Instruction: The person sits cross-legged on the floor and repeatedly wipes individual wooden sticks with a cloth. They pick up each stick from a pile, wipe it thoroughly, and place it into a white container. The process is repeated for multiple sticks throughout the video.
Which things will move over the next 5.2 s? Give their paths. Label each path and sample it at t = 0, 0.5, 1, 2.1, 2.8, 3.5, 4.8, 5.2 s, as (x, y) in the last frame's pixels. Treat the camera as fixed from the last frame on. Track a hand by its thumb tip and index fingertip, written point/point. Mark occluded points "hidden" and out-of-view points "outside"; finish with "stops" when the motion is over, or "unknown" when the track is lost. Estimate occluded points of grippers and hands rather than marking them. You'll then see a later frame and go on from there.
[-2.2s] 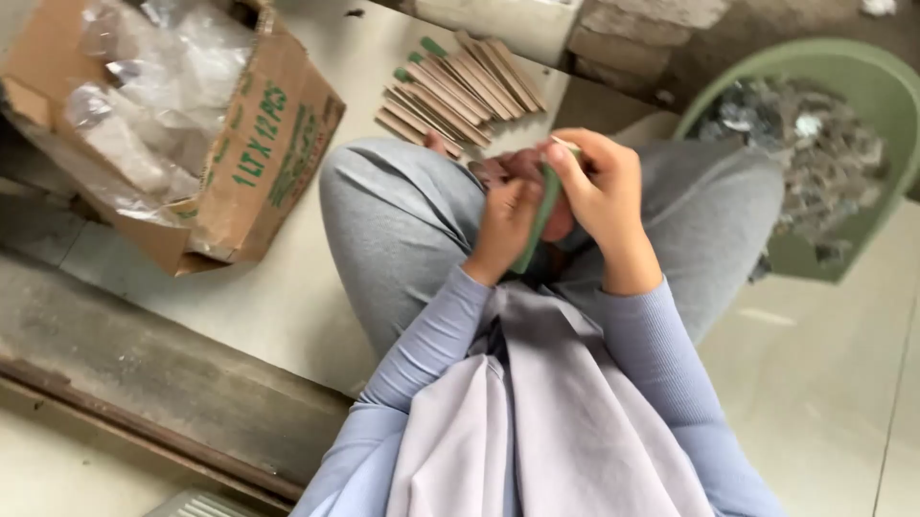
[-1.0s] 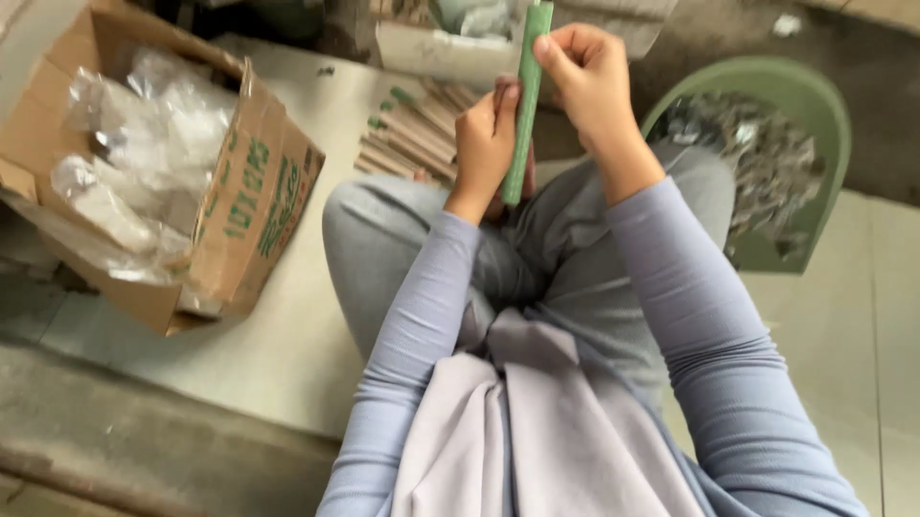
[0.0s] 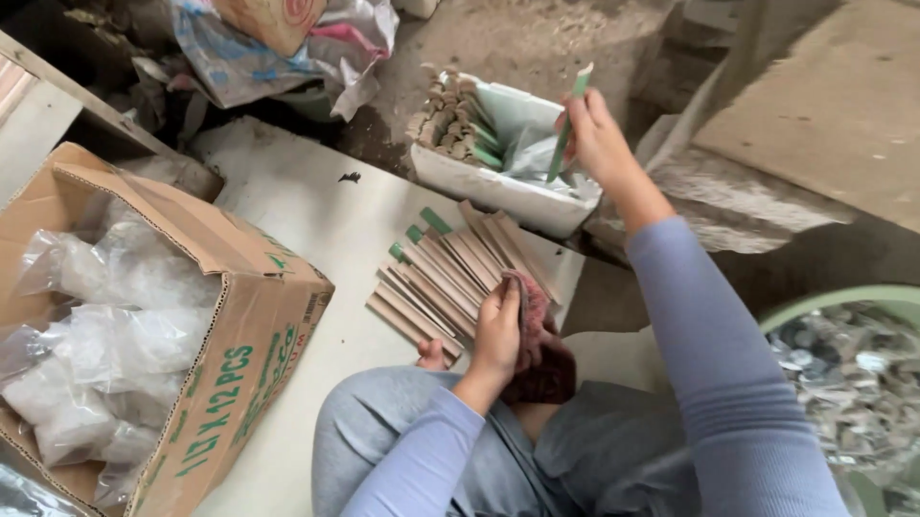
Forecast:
reddish-pink cloth: (538, 345) (519, 313) (548, 333) (501, 293) (547, 374) (478, 342) (506, 346) (520, 346)
green and tan stick: (568, 125) (493, 132) hidden hidden hidden hidden hidden hidden
green and tan stick: hidden hidden hidden (519, 330) (582, 411) (604, 406) (571, 346) (644, 337)
left hand: (514, 277)/(530, 296) (508, 276)/(529, 288) (556, 307)/(561, 307) (535, 321)/(534, 343) (548, 364)/(542, 342) (410, 296)/(451, 315) (560, 340)/(556, 367) (558, 336)/(552, 349)
right hand: (570, 99)/(563, 107) (500, 121)/(494, 129) (503, 259)/(522, 250) (527, 359)/(507, 329) (566, 425)/(559, 415) (589, 403)/(570, 334) (566, 340)/(589, 379) (739, 300)/(736, 347)

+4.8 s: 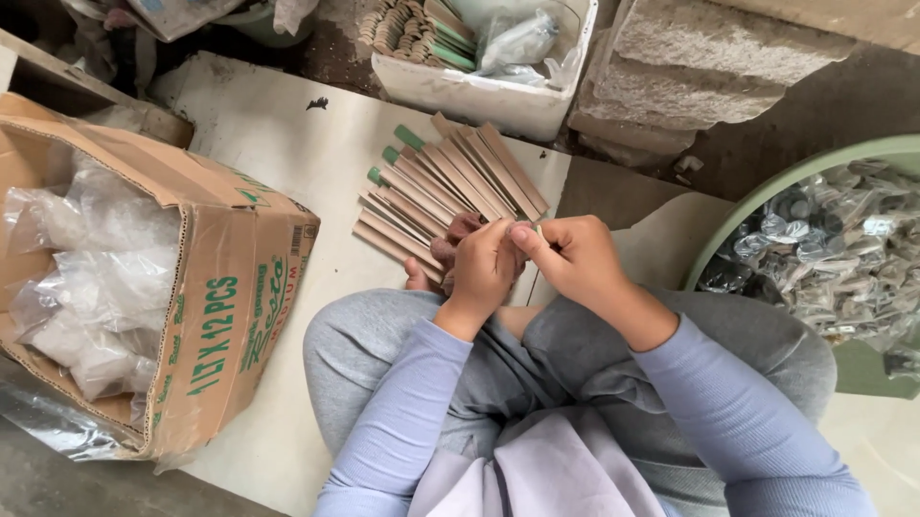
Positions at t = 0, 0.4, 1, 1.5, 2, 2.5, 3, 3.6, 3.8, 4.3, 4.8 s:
reddish-pink cloth: (460, 244) (479, 244) (520, 253) (519, 270) (517, 267) (512, 261) (500, 251) (476, 256) (471, 253) (476, 243) (462, 221)
green and tan stick: (526, 234) (602, 212) (563, 266) (526, 283) (527, 273) (578, 241) (570, 217) (529, 244) (519, 259) (570, 63) (417, 32)
left hand: (514, 230)/(514, 258) (512, 226)/(516, 242) (561, 279)/(557, 221) (525, 242)/(538, 257) (530, 261)/(539, 248) (560, 267)/(575, 265) (528, 238)/(528, 224) (527, 236)/(529, 242) (521, 215)/(531, 253) (507, 206)/(519, 245) (463, 191)/(501, 215)
right hand: (519, 229)/(549, 265) (701, 151)/(698, 204) (599, 194)/(586, 231) (554, 204)/(565, 235) (557, 207)/(562, 233) (608, 175)/(608, 209) (611, 163)/(601, 199) (524, 212)/(542, 247) (516, 248)/(513, 196) outside (417, 15)/(421, 2)

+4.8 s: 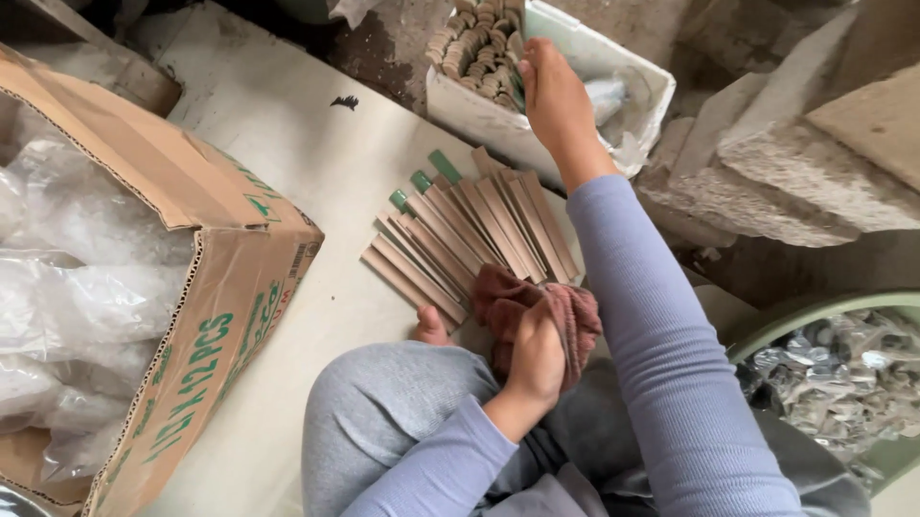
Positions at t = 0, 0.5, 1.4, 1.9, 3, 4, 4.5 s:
reddish-pink cloth: (543, 316) (541, 322) (554, 339) (534, 313) (554, 326) (556, 354) (567, 360)
green and tan stick: hidden hidden (537, 220) (574, 269) (587, 338) (588, 411) (788, 316)
left hand: (554, 283)/(590, 319) (554, 298)/(585, 311) (629, 360)/(606, 353) (585, 310)/(580, 292) (553, 265)/(542, 257) (608, 345)/(614, 356) (626, 404)/(621, 402)
right hand: (526, 62)/(531, 48) (535, 65)/(530, 59) (548, 238)/(556, 251) (588, 271)/(571, 269) (611, 375)/(607, 359) (636, 336)/(660, 381) (880, 307)/(845, 348)

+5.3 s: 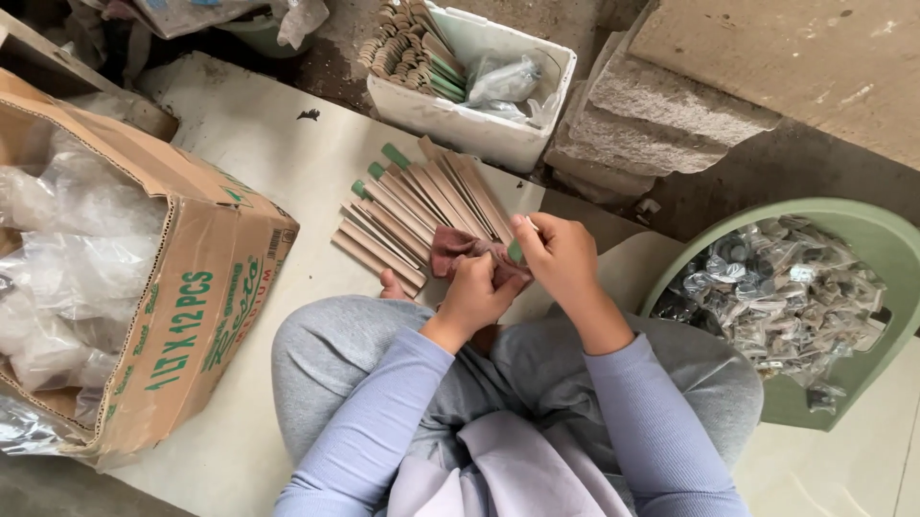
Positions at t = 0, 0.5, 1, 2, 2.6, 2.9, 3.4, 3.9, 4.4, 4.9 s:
reddish-pink cloth: (474, 256) (473, 266) (483, 272) (448, 242) (429, 250) (450, 236) (447, 236) (463, 252) (490, 273) (465, 259)
green and tan stick: (515, 253) (500, 304) (470, 278) (435, 246) (414, 235) (485, 162) (439, 63) hidden hidden hidden
left hand: (522, 276)/(500, 282) (514, 253)/(507, 296) (489, 245)/(492, 260) (410, 199)/(445, 220) (364, 189)/(401, 221) (424, 198)/(468, 236) (435, 229)/(466, 266) (510, 250)/(512, 267) (507, 280)/(512, 283) (442, 249)/(478, 233)
right hand: (517, 218)/(537, 254) (534, 219)/(547, 257) (508, 227)/(509, 224) (466, 278)/(464, 310) (451, 310)/(425, 271) (520, 145)/(512, 154) (434, 29)/(446, 44) (466, 189)/(484, 183) (488, 225)/(500, 225) (488, 222)/(493, 227)

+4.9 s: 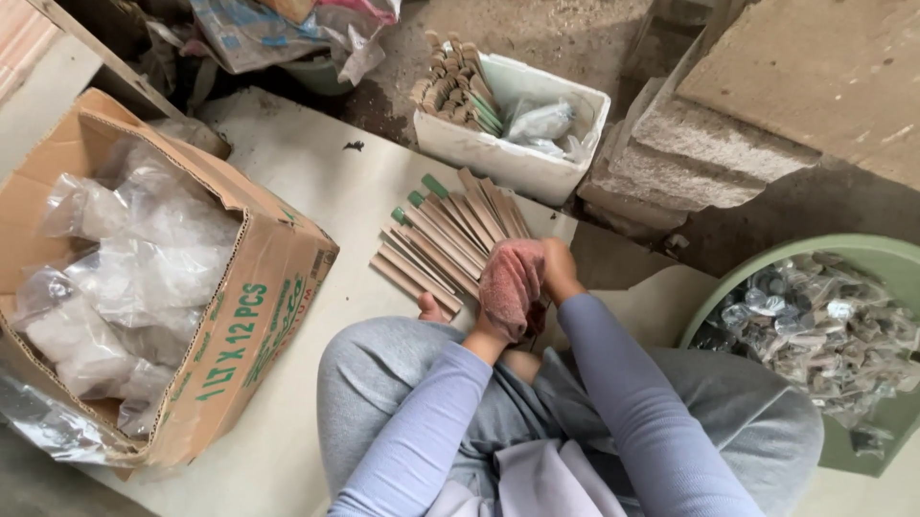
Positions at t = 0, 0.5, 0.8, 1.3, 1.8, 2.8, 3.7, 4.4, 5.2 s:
reddish-pink cloth: (513, 287) (496, 287) (508, 289) (475, 276) (511, 287) (557, 324) (575, 340) (573, 347) (563, 360)
green and tan stick: hidden (524, 210) (504, 242) (505, 302) (528, 277) (562, 338) (683, 308) (641, 323) (651, 326)
left hand: (489, 277)/(527, 262) (505, 256)/(523, 256) (492, 235)/(506, 245) (496, 220)/(505, 234) (520, 255)/(530, 266) (583, 306)/(598, 315) (612, 339)/(599, 349) (608, 352)/(618, 350) (595, 375)/(609, 364)
right hand: (533, 252)/(536, 258) (550, 226)/(548, 223) (530, 287)/(525, 287) (533, 328)/(534, 367) (542, 312)/(539, 347) (605, 285)/(611, 307) (766, 241)/(787, 298) (687, 260)/(690, 301) (718, 242)/(694, 282)

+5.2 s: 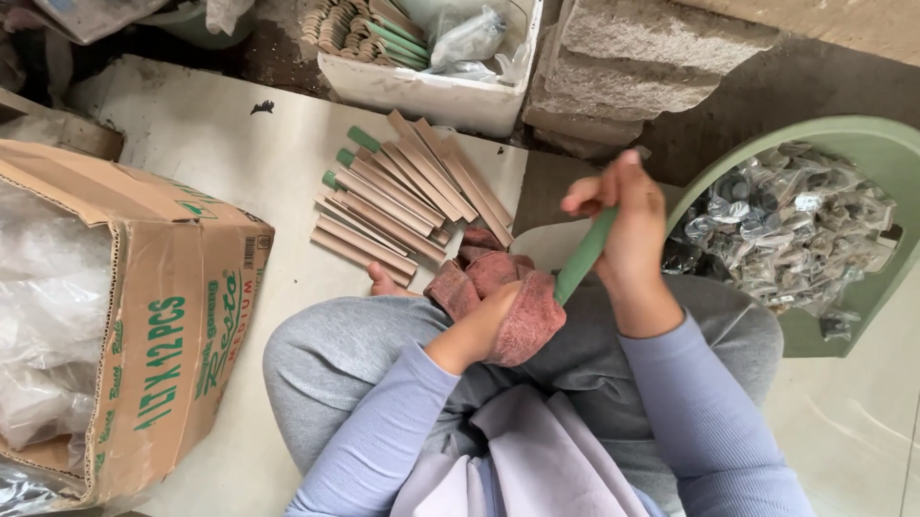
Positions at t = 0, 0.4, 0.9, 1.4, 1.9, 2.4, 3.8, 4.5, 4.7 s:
reddish-pink cloth: (510, 302) (498, 294) (511, 301) (491, 285) (435, 256) (450, 252) (481, 247) (421, 252) (419, 250)
green and tan stick: (585, 256) (520, 297) (567, 262) (570, 220) (414, 21) hidden hidden hidden hidden
green and tan stick: hidden hidden hidden hidden hidden hidden (483, 206) (435, 261) (437, 262)
left hand: (543, 312)/(558, 298) (556, 284)/(556, 287) (561, 309)/(555, 312) (521, 277)/(518, 290) (408, 258)/(465, 235) (470, 228)/(481, 226) (468, 213)/(480, 223) (430, 217)/(466, 226) (435, 206)/(475, 218)
right hand: (634, 154)/(612, 204) (537, 195)/(523, 246) (583, 194)/(612, 235) (597, 159)/(606, 196) outside (359, 9)/(398, 32) (501, 180)/(488, 158) (468, 318)/(508, 342) (468, 314)/(509, 340)

